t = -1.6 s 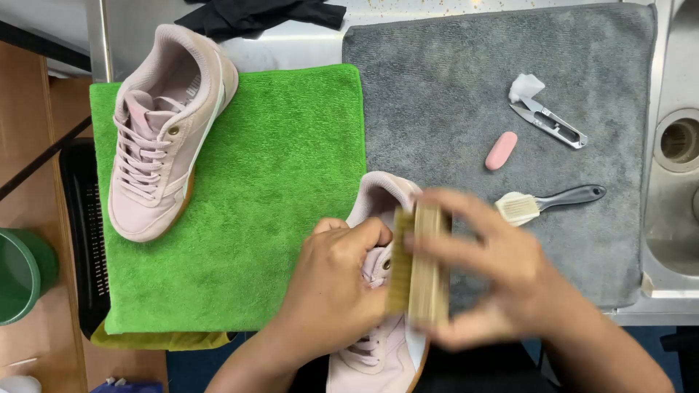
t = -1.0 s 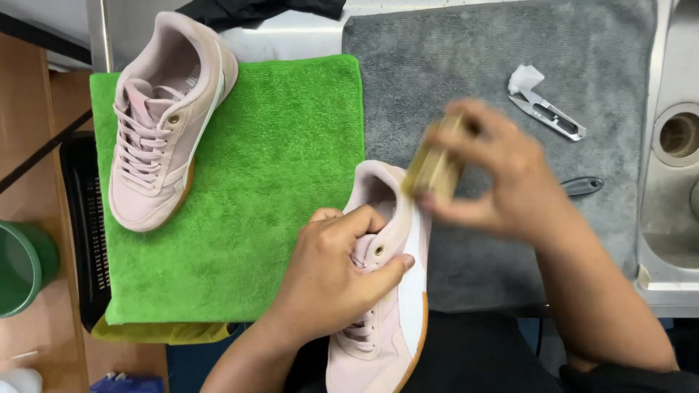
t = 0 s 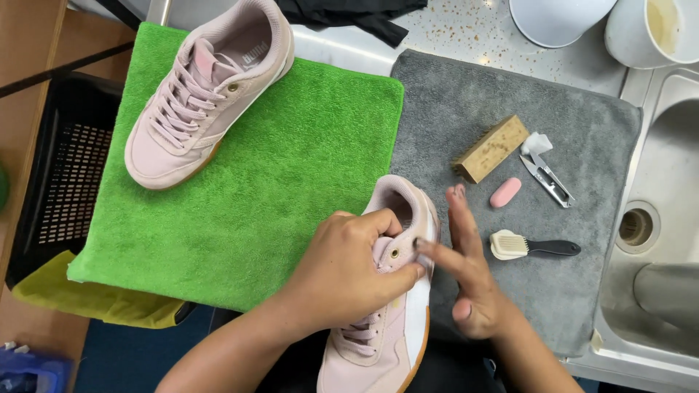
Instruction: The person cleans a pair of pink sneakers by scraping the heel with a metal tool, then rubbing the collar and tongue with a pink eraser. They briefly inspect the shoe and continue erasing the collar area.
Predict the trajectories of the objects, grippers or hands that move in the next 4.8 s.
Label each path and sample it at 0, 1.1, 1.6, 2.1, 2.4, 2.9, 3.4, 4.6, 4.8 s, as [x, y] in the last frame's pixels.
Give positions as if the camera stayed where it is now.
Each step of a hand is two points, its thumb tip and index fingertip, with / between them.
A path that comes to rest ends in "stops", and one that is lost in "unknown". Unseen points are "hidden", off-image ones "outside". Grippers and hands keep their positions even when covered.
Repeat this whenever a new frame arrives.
pink sneaker with white stripe: [388, 293] [383, 280] [392, 231] [399, 226] [400, 223] [395, 229] stops
metal thread snips: [548, 180] [548, 180] [548, 179] [485, 244] [431, 300] [415, 291] stops
left hand: [421, 264]/[395, 251] [375, 230]/[379, 240] [370, 240]/[367, 228] [383, 270]/[366, 270] [391, 285]/[386, 276] [393, 298]/[376, 298] [395, 300]/[388, 283] [396, 298]/[390, 288] [393, 297]/[384, 287]
right hand: [462, 311]/[417, 248] [567, 229]/[569, 213] [556, 200]/[558, 169] unknown

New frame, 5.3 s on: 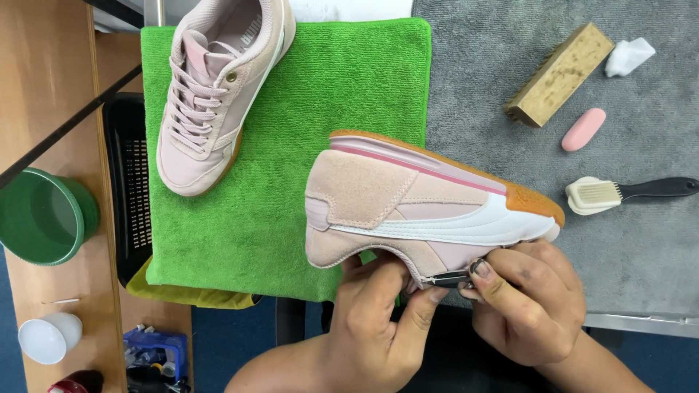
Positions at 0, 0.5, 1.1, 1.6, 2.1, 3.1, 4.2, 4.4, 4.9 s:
pink sneaker with white stripe: [428, 211] [421, 207] [426, 204] [420, 200] [419, 199] [416, 199] [417, 204] stops
metal thread snips: [454, 278] [453, 273] [454, 273] [481, 263] [454, 265] [448, 271] stops
left hand: [436, 287]/[429, 275] [433, 283]/[427, 269] [435, 283]/[432, 267] [427, 270]/[419, 264] [423, 270]/[421, 269] [421, 274]/[426, 265] [427, 274]/[424, 270] stops
right hand: [481, 279]/[481, 272] [484, 278]/[483, 271] [480, 278]/[481, 268] [501, 276]/[505, 272] [479, 279]/[477, 270] [475, 282]/[472, 273] [475, 290]/[473, 276] stops

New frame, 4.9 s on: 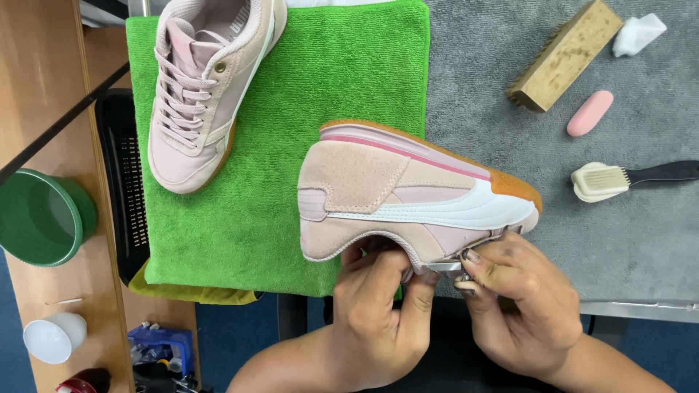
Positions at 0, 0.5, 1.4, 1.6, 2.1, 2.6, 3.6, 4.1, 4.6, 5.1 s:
pink sneaker with white stripe: [414, 198] [437, 253] [482, 295] [480, 296] [486, 305] [492, 313] [478, 324] [463, 322] [470, 298] [425, 257]
metal thread snips: [449, 266] [636, 222] [554, 283] [544, 293] [577, 298] [564, 298] [550, 306] [521, 318] outside outside
left hand: [429, 269]/[427, 260] [398, 260]/[420, 247] [444, 315]/[433, 334] [450, 318]/[441, 336] [458, 318]/[438, 333] [467, 322]/[427, 324] [467, 313]/[417, 320] [465, 303]/[411, 322] [448, 244]/[423, 280] [423, 270]/[394, 243]
right hand: [476, 283]/[476, 269] [637, 230]/[644, 216] [589, 280]/[585, 267] [575, 293]/[577, 270] [597, 287]/[604, 275] [598, 296]/[601, 278] [595, 304]/[588, 284] [565, 317]/[567, 313] outside [633, 136]/[652, 102]

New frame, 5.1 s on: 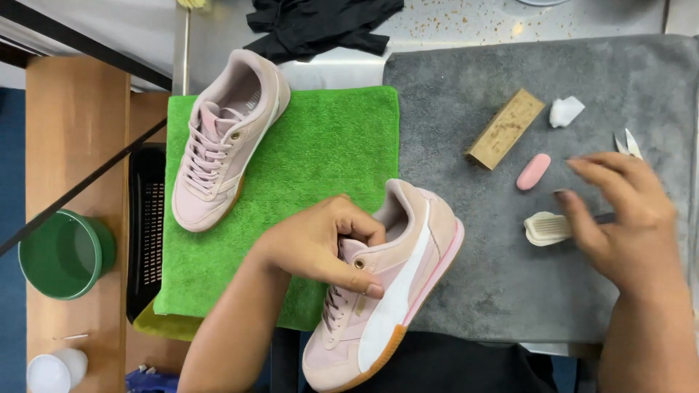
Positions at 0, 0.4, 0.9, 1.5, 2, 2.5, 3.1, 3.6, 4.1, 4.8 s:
pink sneaker with white stripe: [384, 284] [385, 277] [385, 303] [383, 324] [384, 328] [384, 325] [383, 323] [381, 322] [379, 328] [374, 326]
pink oval eraser: [533, 171] [530, 170] [554, 220] [455, 272] [448, 270] [455, 251] [450, 245] [446, 254] [449, 263] [444, 277]
left hand: [382, 294]/[360, 272] [388, 286]/[369, 264] [393, 326]/[399, 290] [414, 346]/[431, 303] [414, 349]/[428, 309] [415, 346]/[427, 309] [416, 348]/[431, 307] [415, 345]/[433, 301] [415, 346]/[427, 306] [411, 341]/[423, 307]
right hand: [570, 189]/[578, 162] [524, 195]/[526, 177] [561, 251]/[566, 216] [456, 303]/[458, 289] [459, 295]/[454, 282] [457, 279]/[451, 270] [459, 285]/[452, 278] [457, 283]/[446, 280] [456, 280]/[448, 274] [446, 310]/[446, 294]

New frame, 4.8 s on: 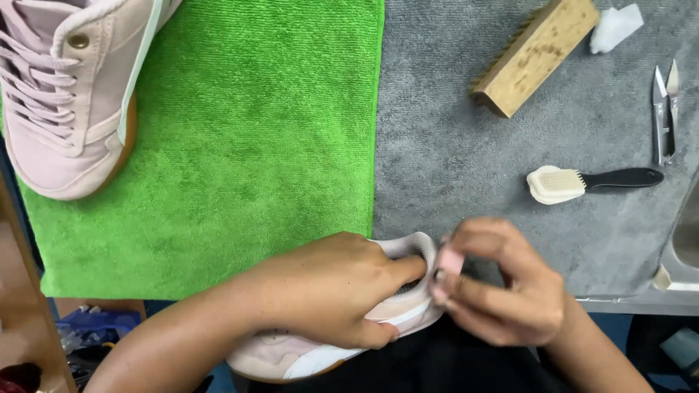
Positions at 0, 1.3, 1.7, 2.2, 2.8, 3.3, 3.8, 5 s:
pink oval eraser: [447, 273] [433, 293] [447, 246] [443, 285] [437, 242] [442, 247] [439, 256] [440, 265]
right hand: [439, 301]/[440, 282] [435, 306]/[443, 293] [444, 274]/[449, 262] [444, 304]/[445, 287] [438, 262]/[436, 246] [440, 268]/[436, 250] [441, 261]/[436, 244] [430, 279]/[439, 267]

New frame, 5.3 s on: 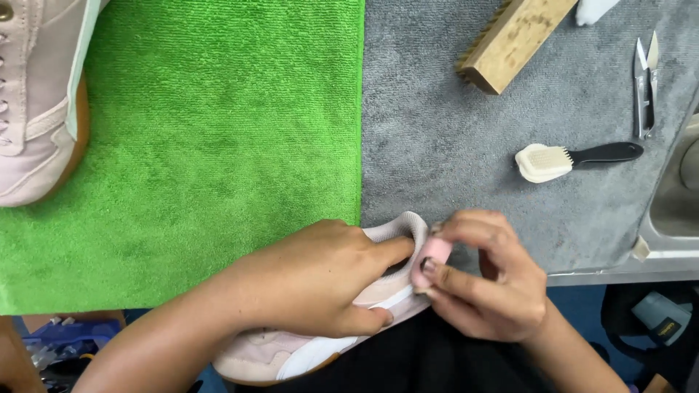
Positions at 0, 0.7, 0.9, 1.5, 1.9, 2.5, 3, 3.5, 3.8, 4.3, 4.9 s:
pink sneaker with white stripe: [334, 307] [350, 301] [353, 304] [353, 307] [350, 309] [354, 306] [353, 302] [349, 304] [349, 305] [346, 303] [342, 308]
pink oval eraser: [430, 263] [452, 219] [447, 222] [450, 256] [449, 256] [445, 243] [439, 199] [442, 204] [439, 203] [435, 236] [488, 264]
left hand: [390, 318]/[400, 268] [393, 322]/[409, 266] [392, 319]/[419, 259] [392, 324]/[417, 260] [393, 322]/[408, 267] [393, 320]/[415, 267] [390, 320]/[404, 269] [391, 321]/[409, 262] stops
right hand: [425, 279]/[432, 266] [453, 257]/[453, 240] [450, 248]/[446, 235] [449, 258]/[449, 245] [447, 256]/[447, 243] [446, 250]/[442, 235] [445, 244]/[436, 227] [446, 230]/[439, 215] [443, 233]/[434, 221] [437, 264]/[429, 247] [491, 304]/[478, 279]

